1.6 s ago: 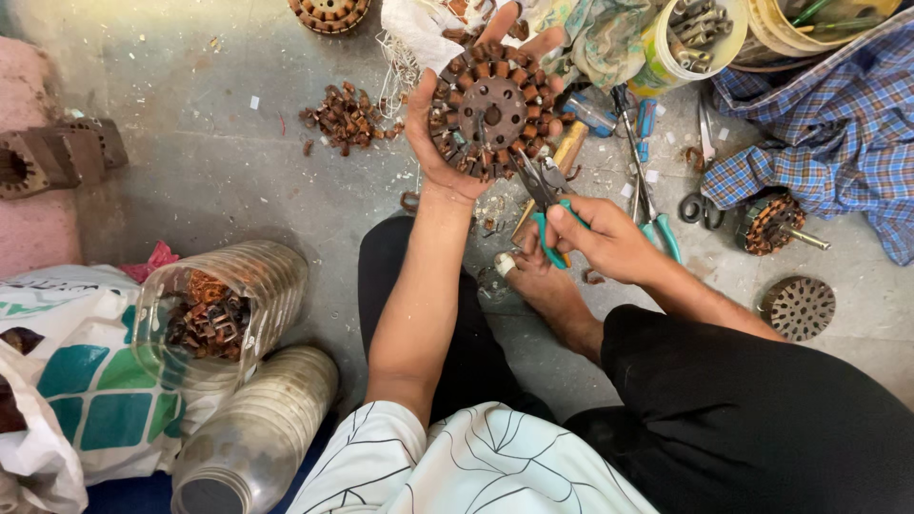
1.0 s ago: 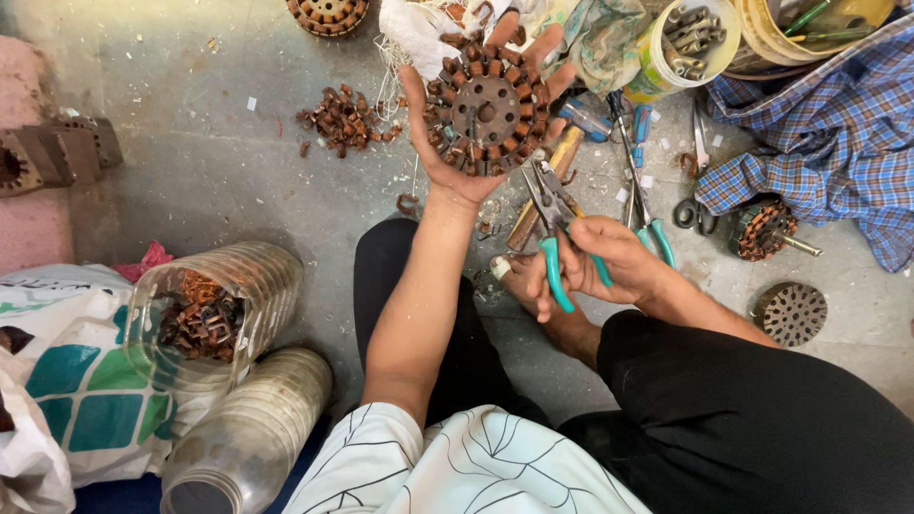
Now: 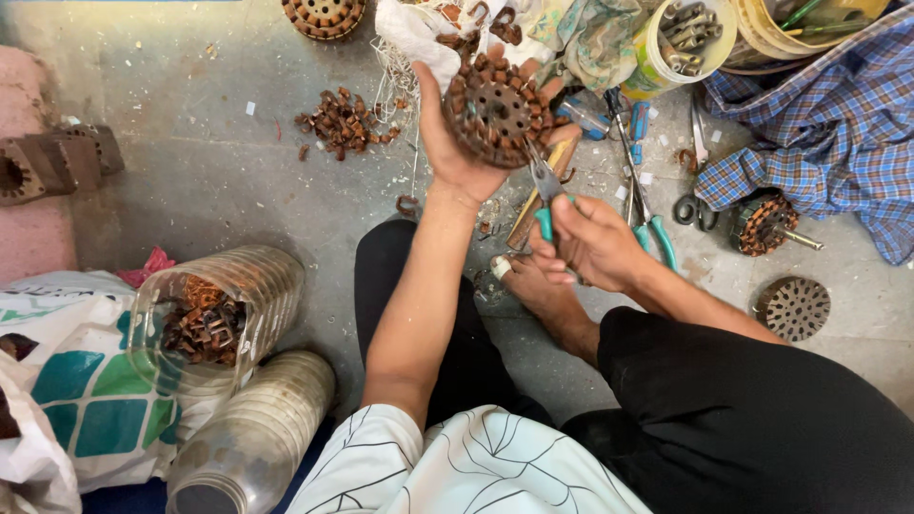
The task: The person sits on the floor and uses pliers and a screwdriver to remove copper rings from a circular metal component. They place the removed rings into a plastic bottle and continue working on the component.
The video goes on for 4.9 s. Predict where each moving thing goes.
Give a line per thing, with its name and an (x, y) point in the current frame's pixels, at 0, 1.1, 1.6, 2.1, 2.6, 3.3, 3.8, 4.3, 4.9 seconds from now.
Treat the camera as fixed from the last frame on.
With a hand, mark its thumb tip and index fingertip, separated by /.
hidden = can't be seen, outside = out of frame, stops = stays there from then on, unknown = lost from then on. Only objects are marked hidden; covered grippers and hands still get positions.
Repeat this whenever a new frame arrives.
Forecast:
round metal stator with copper coils: (496, 111) (485, 115) (473, 118) (496, 118) (476, 104) (478, 114) (480, 122) (466, 111) (497, 114)
teal-handled cutting pliers: (548, 197) (541, 223) (550, 235) (549, 209) (537, 217) (539, 228) (546, 227) (545, 219) (555, 211)
left hand: (411, 70)/(501, 43) (410, 87)/(506, 28) (389, 91)/(497, 27) (421, 66)/(523, 36) (397, 93)/(459, 39) (405, 100)/(475, 35) (396, 84)/(487, 31) (394, 79)/(477, 36) (430, 67)/(523, 48)
right hand: (564, 200)/(549, 239) (560, 211)/(566, 256) (572, 214)/(577, 262) (555, 223)/(555, 252) (551, 215)/(545, 253) (564, 215)/(558, 258) (563, 206)/(569, 254) (555, 226)/(557, 255) (577, 194)/(584, 243)

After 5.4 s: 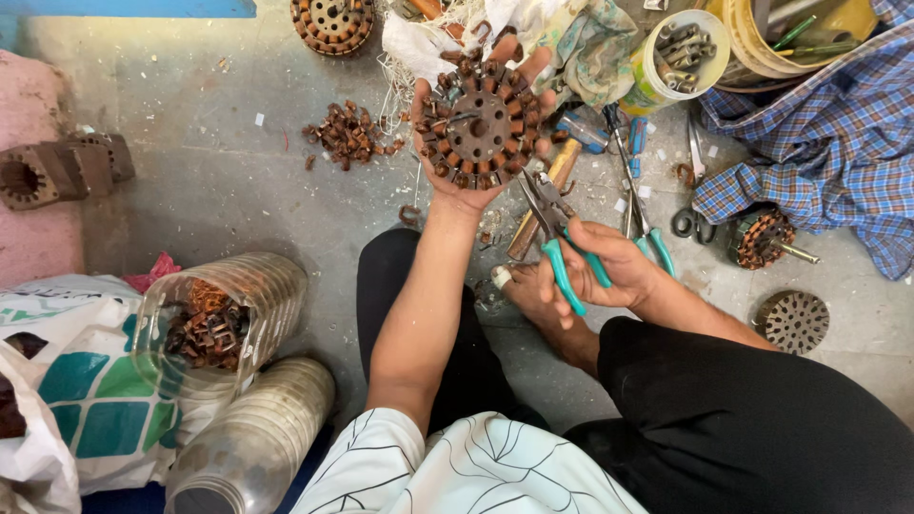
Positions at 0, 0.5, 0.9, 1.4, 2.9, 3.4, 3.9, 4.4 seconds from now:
round metal stator with copper coils: (478, 126) (494, 141) (503, 121) (499, 112) (497, 122) (503, 127) (501, 129) (478, 132)
teal-handled cutting pliers: (556, 236) (547, 240) (544, 203) (553, 215) (555, 212) (562, 211) (556, 224) (560, 246)
left hand: (418, 81)/(509, 49) (427, 83)/(532, 64) (412, 92)/(505, 57) (404, 90)/(512, 48) (436, 77)/(530, 59) (443, 74)/(529, 71) (418, 104)/(531, 54) (390, 94)/(516, 58)
right hand: (578, 220)/(581, 266) (565, 225)/(573, 268) (554, 202)/(542, 241) (560, 220)/(556, 250) (553, 228)/(560, 251) (568, 216)/(561, 241) (581, 214)/(582, 259) (581, 226)/(585, 271)

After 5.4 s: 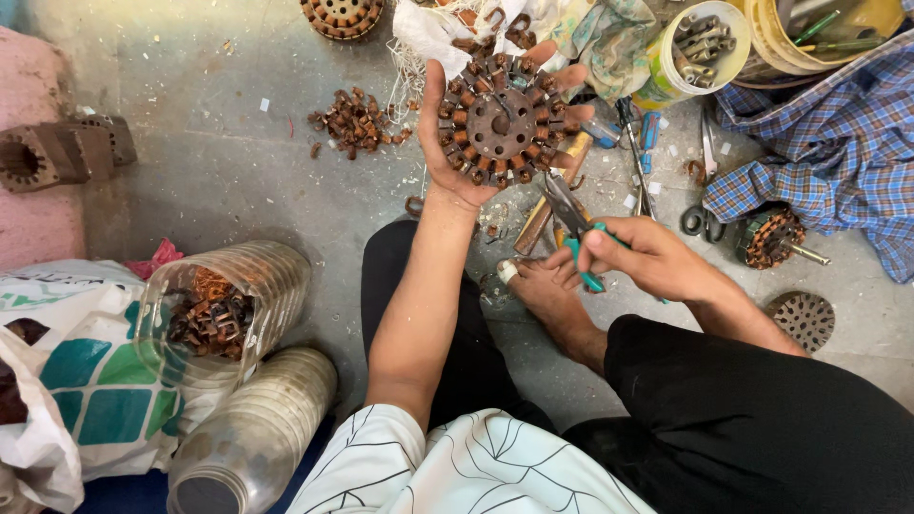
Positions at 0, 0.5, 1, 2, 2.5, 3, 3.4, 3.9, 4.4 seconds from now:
round metal stator with copper coils: (501, 121) (513, 125) (508, 118) (487, 128) (512, 136) (535, 144) (532, 146) (535, 145) (541, 151)
teal-handled cutting pliers: (577, 226) (561, 224) (562, 221) (652, 157) hidden hidden hidden hidden (679, 178)
long screwdriver with dark handle: (630, 133) (630, 133) (630, 133) (630, 133) (632, 137) (667, 124) (633, 122) (658, 129) (643, 116)
left hand: (427, 60)/(549, 53) (440, 67)/(561, 60) (435, 79)/(533, 47) (513, 96)/(463, 100) (522, 102)/(507, 107) (540, 130)/(542, 123) (538, 128)/(540, 126) (536, 124)/(527, 119) (545, 128)/(534, 124)
right hand: (592, 237)/(586, 270) (582, 221)/(569, 262) (584, 223)/(567, 263) (649, 178)/(658, 179) (628, 168)/(642, 158) (653, 134)/(658, 126) (605, 131)/(611, 124) (600, 135)/(608, 132) unknown

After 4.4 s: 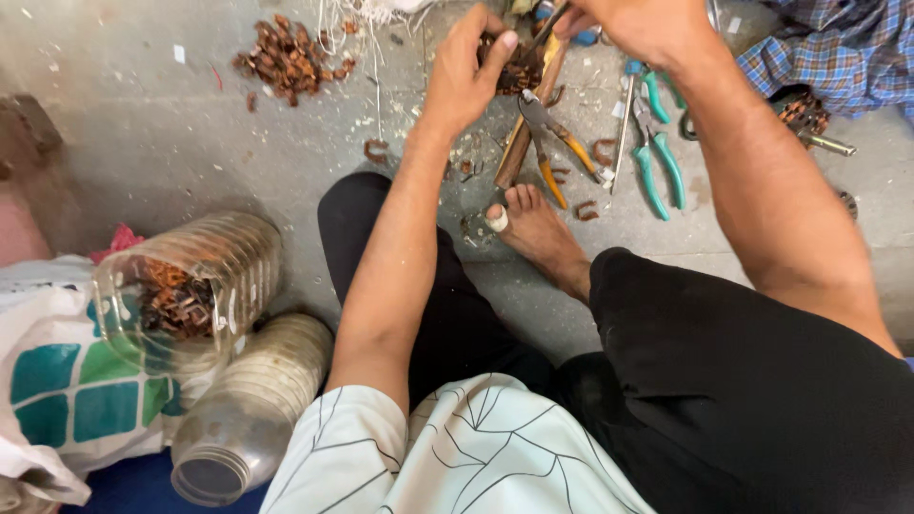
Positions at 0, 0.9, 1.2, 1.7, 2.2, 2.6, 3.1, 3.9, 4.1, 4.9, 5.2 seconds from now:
round metal stator with copper coils: (510, 63) (510, 56) (493, 57) (498, 46) (501, 48) (501, 48) (502, 56) (485, 54) (488, 54) (487, 67) (470, 49)
long screwdriver with dark handle: (610, 7) outside (529, 172) (570, 95) (705, 7) outside outside (693, 25) (676, 16) outside (496, 186)
left hand: (511, 32)/(498, 29) (511, 22)/(503, 21) (485, 2)/(478, 3) (486, 0)/outside (476, 13)/outside (505, 13)/(497, 7) (515, 35)/(505, 34) (491, 20)/(480, 16) (487, 19)/(480, 17) (493, 37)/(485, 35) (465, 7)/(458, 10)

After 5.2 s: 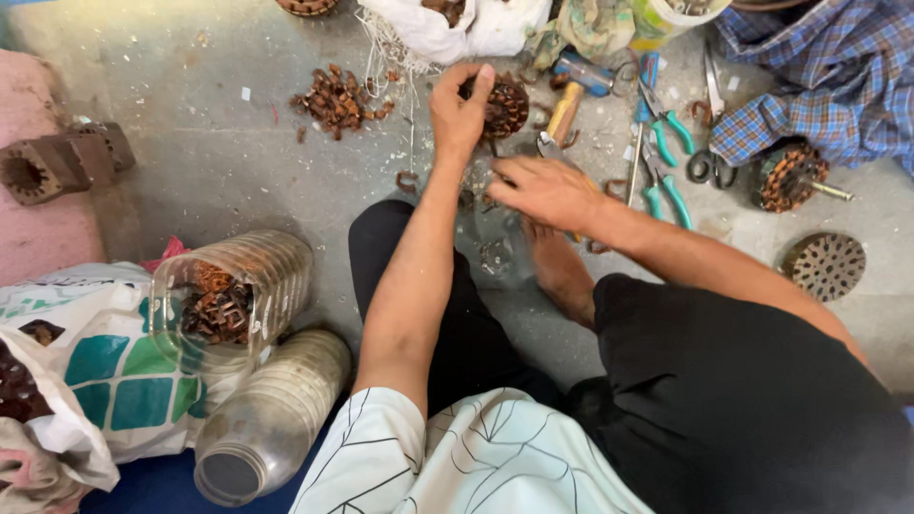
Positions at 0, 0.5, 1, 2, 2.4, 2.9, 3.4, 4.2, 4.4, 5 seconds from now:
round metal stator with copper coils: (496, 104) (509, 87) (508, 85) (510, 87) (506, 90) (505, 84) (509, 94) (495, 87) stops
long screwdriver with dark handle: (510, 207) (656, 62) (642, 57) (514, 185) (581, 57) (640, 73) (595, 40) (658, 80) (652, 74) (619, 76)
left hand: (493, 71)/(487, 73) (482, 67)/(493, 58) (502, 65)/(501, 57) (495, 60)/(496, 62) (502, 66)/(498, 70) (484, 59)/(498, 53) (515, 72)/(512, 66) (482, 64)/(491, 59) (498, 66)/(494, 64) (503, 65)/(501, 66)
right hand: (515, 189)/(503, 176) (587, 68)/(596, 62) (574, 68)/(582, 62) (524, 150)/(516, 134) (533, 93)/(538, 85) (572, 77)/(579, 71) (578, 40)/(583, 34) (582, 83)/(592, 78) (584, 78)/(594, 73) (560, 77)/(569, 73)

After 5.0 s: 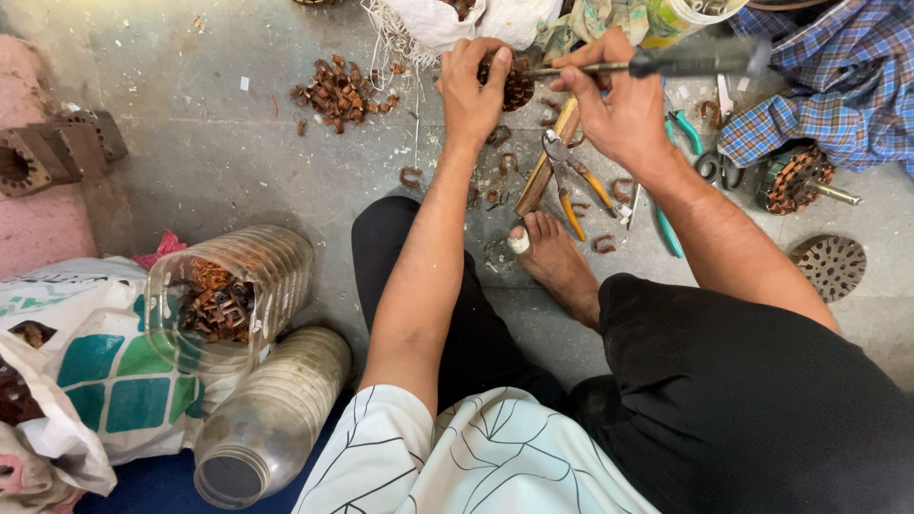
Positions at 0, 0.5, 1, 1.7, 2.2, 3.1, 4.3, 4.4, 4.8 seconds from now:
long screwdriver with dark handle: (628, 66) (613, 42) (633, 98) (637, 81) (593, 39) (656, 42) (569, 11) (577, 24) (578, 161)
left hand: (506, 51)/(504, 53) (497, 47)/(490, 48) (491, 56)/(500, 61) (516, 59)/(515, 56) (514, 65)/(510, 62) (502, 50)/(495, 53) (507, 60)/(503, 60) (497, 56)/(494, 58) (474, 50)/(483, 53)
right hand: (567, 65)/(576, 61) (542, 76)/(545, 75) (576, 81)/(583, 80) (575, 82)/(585, 77) (540, 70)/(550, 66) (586, 52)/(598, 44) (554, 28)/(548, 25) (545, 65)/(538, 60) (552, 135)/(540, 133)

